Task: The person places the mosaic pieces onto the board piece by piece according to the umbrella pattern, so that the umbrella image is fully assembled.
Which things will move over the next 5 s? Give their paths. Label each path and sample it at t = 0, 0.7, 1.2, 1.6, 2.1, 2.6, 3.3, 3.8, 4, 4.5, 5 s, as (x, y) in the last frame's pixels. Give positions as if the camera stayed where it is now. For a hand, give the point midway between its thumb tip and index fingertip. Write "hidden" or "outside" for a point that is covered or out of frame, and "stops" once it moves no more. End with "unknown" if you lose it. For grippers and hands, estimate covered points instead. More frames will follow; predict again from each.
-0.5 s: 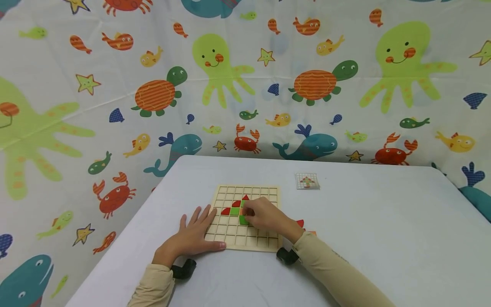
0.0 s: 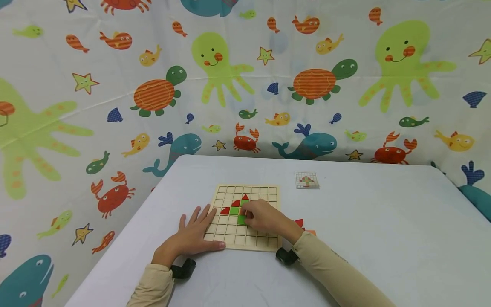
orange square tile: (311, 233) (311, 233) (311, 233) (311, 233) (311, 233) (311, 233) (311, 233) (313, 237) (313, 236) (314, 229) (310, 220)
right hand: (238, 221) (240, 223) (240, 227) (241, 227) (238, 223) (242, 218) (283, 217) (308, 235) (309, 235) (310, 229) (304, 219)

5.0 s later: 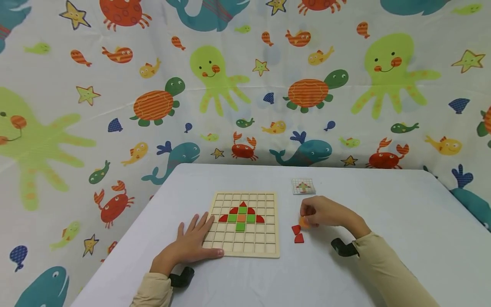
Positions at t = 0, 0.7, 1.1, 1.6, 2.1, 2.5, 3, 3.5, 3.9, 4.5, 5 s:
orange square tile: (305, 223) (279, 218) (262, 218) (244, 221) (240, 232) (240, 236) stops
right hand: (299, 222) (274, 217) (257, 217) (240, 222) (235, 231) (234, 235) (233, 236) (236, 236) (236, 236) (239, 233) (272, 216)

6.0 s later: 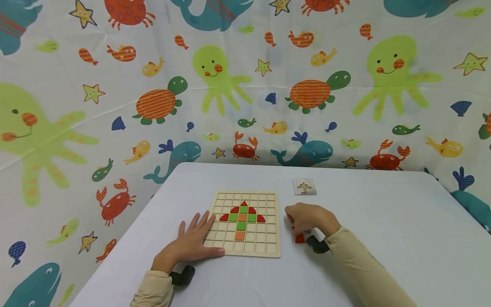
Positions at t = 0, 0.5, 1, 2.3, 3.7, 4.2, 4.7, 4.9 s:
red quarter-circle tile: (293, 226) (286, 215) (272, 214) (241, 238) (238, 246) stops
right hand: (289, 230) (282, 224) (267, 217) (238, 238) (237, 247) (269, 239) (295, 239) (294, 239)

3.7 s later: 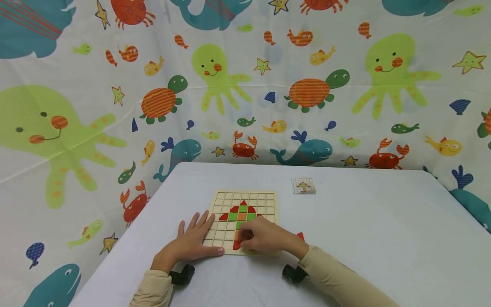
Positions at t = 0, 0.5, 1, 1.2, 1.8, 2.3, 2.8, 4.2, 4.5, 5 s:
red quarter-circle tile: (301, 236) (301, 236) (297, 237) (296, 235) (291, 225) (290, 222) (291, 217) (240, 213) (227, 224) (226, 237)
right hand: (236, 245) (267, 238) (294, 237) (293, 237) (289, 233) (287, 230) (284, 221) (236, 212) (222, 223) (220, 236)

